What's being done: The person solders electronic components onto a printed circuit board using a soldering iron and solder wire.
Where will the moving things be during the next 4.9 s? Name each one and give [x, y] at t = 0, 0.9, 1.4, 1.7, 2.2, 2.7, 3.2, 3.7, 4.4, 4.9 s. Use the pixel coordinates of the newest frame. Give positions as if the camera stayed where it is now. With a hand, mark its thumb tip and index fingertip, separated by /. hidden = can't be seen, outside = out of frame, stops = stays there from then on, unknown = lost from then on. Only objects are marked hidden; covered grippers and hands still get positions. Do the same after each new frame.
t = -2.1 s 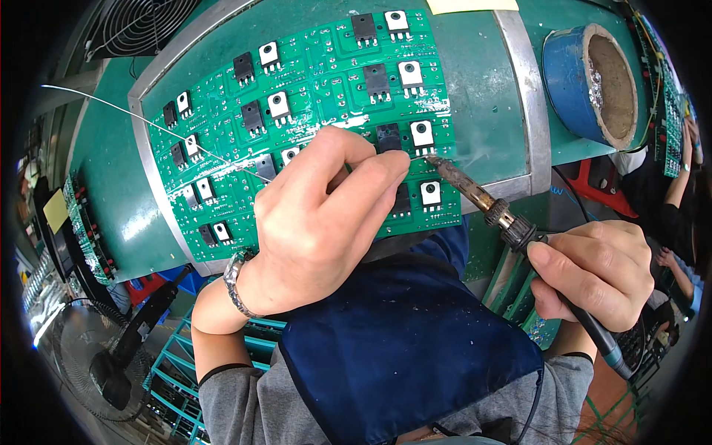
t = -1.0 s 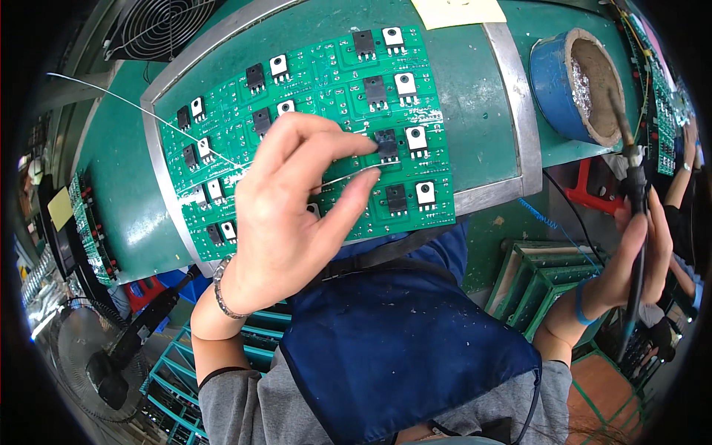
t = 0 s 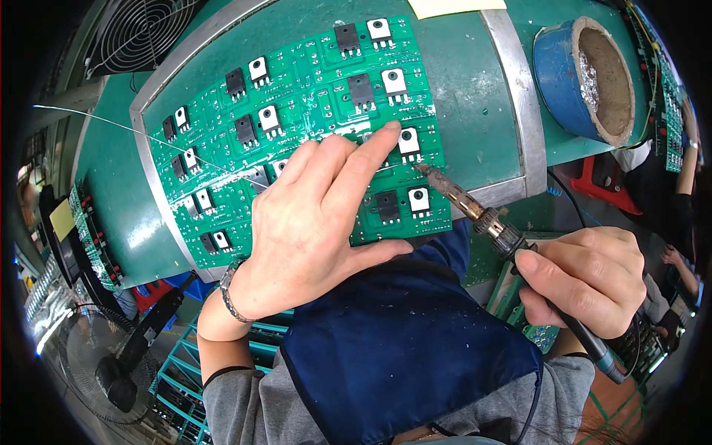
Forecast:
soldering iron: [510, 241] [509, 241] [645, 195] [633, 183] [639, 194] [495, 268] [478, 255] [477, 253] [516, 254] [505, 244]
solder wire: [206, 162] [211, 163] [204, 158] [197, 189] [194, 175] [204, 194] [209, 190] [210, 176] [214, 192] [224, 172]
green circuit board with black and white transistors: [303, 142] [303, 142] [303, 142] [306, 139] [291, 116] stops
left hand: [382, 243]/[395, 130] [383, 240]/[400, 130] [392, 246]/[397, 128] [363, 256]/[372, 169] [341, 209]/[339, 185] [347, 205]/[344, 194] [350, 203]/[346, 191] [353, 199]/[358, 185] [368, 222]/[376, 210] [379, 191]/[387, 178]
right hand: [512, 289]/[523, 260] [509, 298]/[526, 257] [649, 225]/[661, 199] [644, 194]/[649, 172] [648, 219]/[656, 192] [498, 311]/[508, 284] [483, 293]/[487, 274] [483, 288]/[486, 272] [516, 306]/[530, 268] [510, 294]/[520, 258]

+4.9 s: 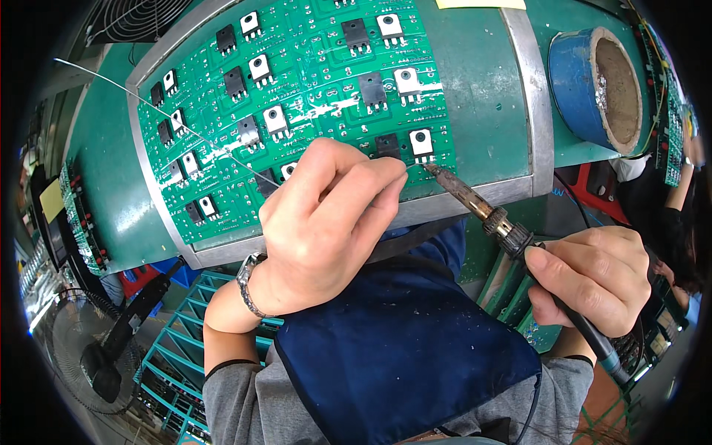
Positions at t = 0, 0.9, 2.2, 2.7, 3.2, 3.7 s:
soldering iron: [517, 241] [518, 244] [480, 109] [507, 69] [474, 173] [432, 171]
solder wire: [220, 149] [219, 149] [143, 195] [107, 230] [111, 180] [128, 174]
green circuit board with black and white transistors: [298, 93] [298, 93] [282, 101] [294, 137] [298, 146] [299, 144]
left hand: [386, 180]/[397, 166] [386, 187]/[401, 172] [175, 179]/[166, 157] [235, 271]/[210, 235] [145, 199]/[157, 199] [161, 168]/[178, 173]
right hand: [520, 294]/[533, 257] [523, 300]/[537, 261] [444, 135]/[467, 98] [478, 82]/[493, 46] [422, 208]/[444, 181] [388, 231]/[397, 205]

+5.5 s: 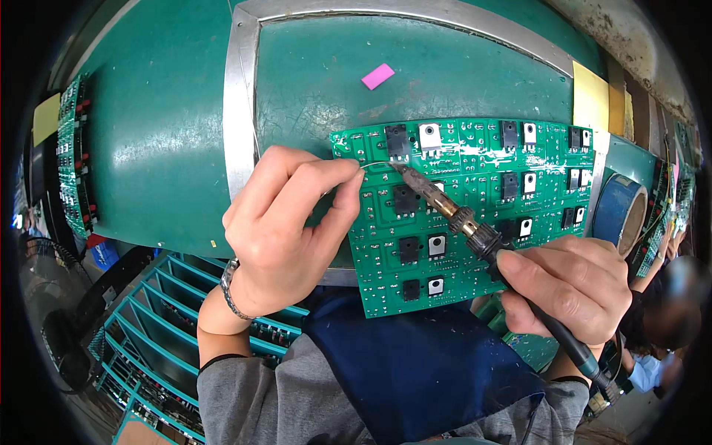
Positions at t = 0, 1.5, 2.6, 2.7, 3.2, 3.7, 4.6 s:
soldering iron: [486, 243] [497, 236] [513, 237] [511, 236] [526, 236] [521, 233] [505, 288]
solder wire: [256, 139] [289, 117] [307, 111] [305, 108] [316, 113] [322, 109] [267, 172]
left hand: [344, 176]/[345, 170] [361, 175]/[375, 161] [381, 174]/[397, 159] [378, 173]/[394, 156] [389, 176]/[404, 160] [394, 174]/[412, 159] [355, 242]/[365, 228]
right hand: [490, 293]/[501, 260] [508, 295]/[521, 253] [521, 292]/[536, 251] [521, 293]/[535, 250] [534, 297]/[547, 251] [532, 290]/[545, 248] [510, 337]/[523, 306]

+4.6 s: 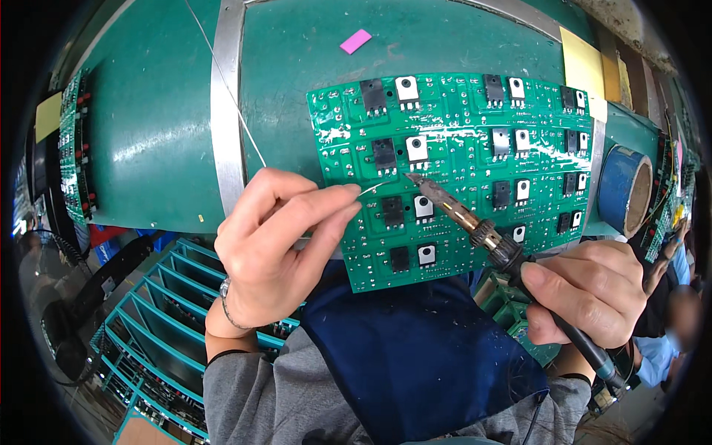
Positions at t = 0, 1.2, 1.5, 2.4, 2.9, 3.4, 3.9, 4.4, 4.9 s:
soldering iron: [507, 255] [500, 259] [494, 251] [504, 248] [508, 250] [518, 248] [518, 248] [521, 300] [478, 305]
solder wire: [249, 133] [270, 130] [277, 128] [295, 120] [305, 107] [320, 115] [328, 112] [277, 256] [224, 207]
left hand: [341, 208]/[350, 190] [352, 199]/[358, 182] [359, 197]/[367, 180] [370, 195]/[388, 177] [374, 189]/[394, 168] [382, 193]/[407, 174] [386, 187]/[417, 170] [370, 312]/[394, 307] [351, 242]/[357, 233]
right hand: [515, 315]/[529, 274] [504, 316]/[517, 282] [502, 306]/[512, 271] [513, 305]/[524, 266] [515, 306]/[528, 267] [526, 306]/[538, 265] [531, 304]/[540, 264] [520, 354]/[533, 317] [482, 352]/[492, 328]

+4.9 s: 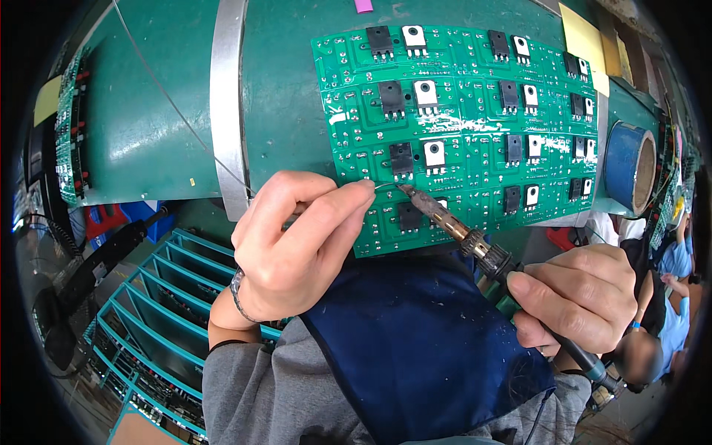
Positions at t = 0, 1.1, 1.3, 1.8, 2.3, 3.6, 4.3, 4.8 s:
soldering iron: [496, 264] [504, 262] [500, 259] [515, 266] [514, 257] [526, 256] [523, 252] [558, 268]
solder wire: [217, 160] [240, 154] [243, 155] [241, 152] [263, 140] [267, 145] [271, 148] [274, 135]
green circuit board with black and white transistors: [469, 125] [469, 125] [469, 125] [469, 125] [469, 125] [469, 125] [469, 125] [477, 98]
left hand: [353, 202]/[360, 187] [371, 208]/[390, 188] [369, 203]/[390, 184] [367, 206]/[392, 184] [379, 204]/[407, 182] [392, 196]/[408, 181] [391, 211]/[411, 187] [393, 220]/[410, 195]
right hand: [503, 319]/[514, 288] [510, 312]/[521, 283] [507, 308]/[517, 281] [519, 314]/[529, 286] [521, 304]/[530, 276] [532, 305]/[542, 275] [532, 315]/[545, 271] [553, 328]/[572, 284]

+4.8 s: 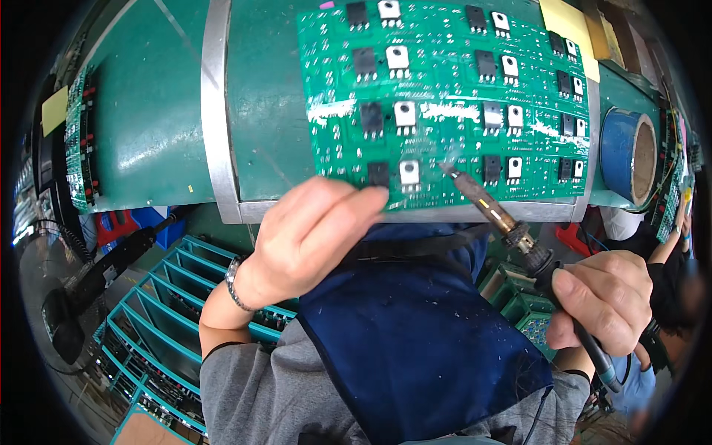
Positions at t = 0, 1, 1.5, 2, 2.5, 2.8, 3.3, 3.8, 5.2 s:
soldering iron: [538, 263] [461, 256] [460, 259] [478, 255] [476, 254] [488, 263] [491, 255] [488, 252] [522, 258]
solder wire: [256, 145] [240, 139] [239, 146] [257, 142] [257, 139] [261, 125] [286, 121] [284, 115] [258, 116]
green circuit board with black and white transistors: [447, 93] [459, 77] stops
left hand: [373, 220]/[382, 194] [337, 190]/[351, 172] [338, 192]/[357, 173] [357, 191]/[375, 175] [355, 189]/[376, 170] [351, 189]/[374, 170] [371, 185]/[389, 169] [373, 181]/[394, 162] [366, 248]/[379, 224]
right hand: [535, 328]/[554, 280] [468, 305]/[476, 276] [466, 306]/[476, 278] [479, 307]/[490, 274] [479, 304]/[491, 275] [488, 311]/[500, 281] [492, 306]/[504, 272] [494, 303]/[506, 272] [527, 317]/[540, 281]

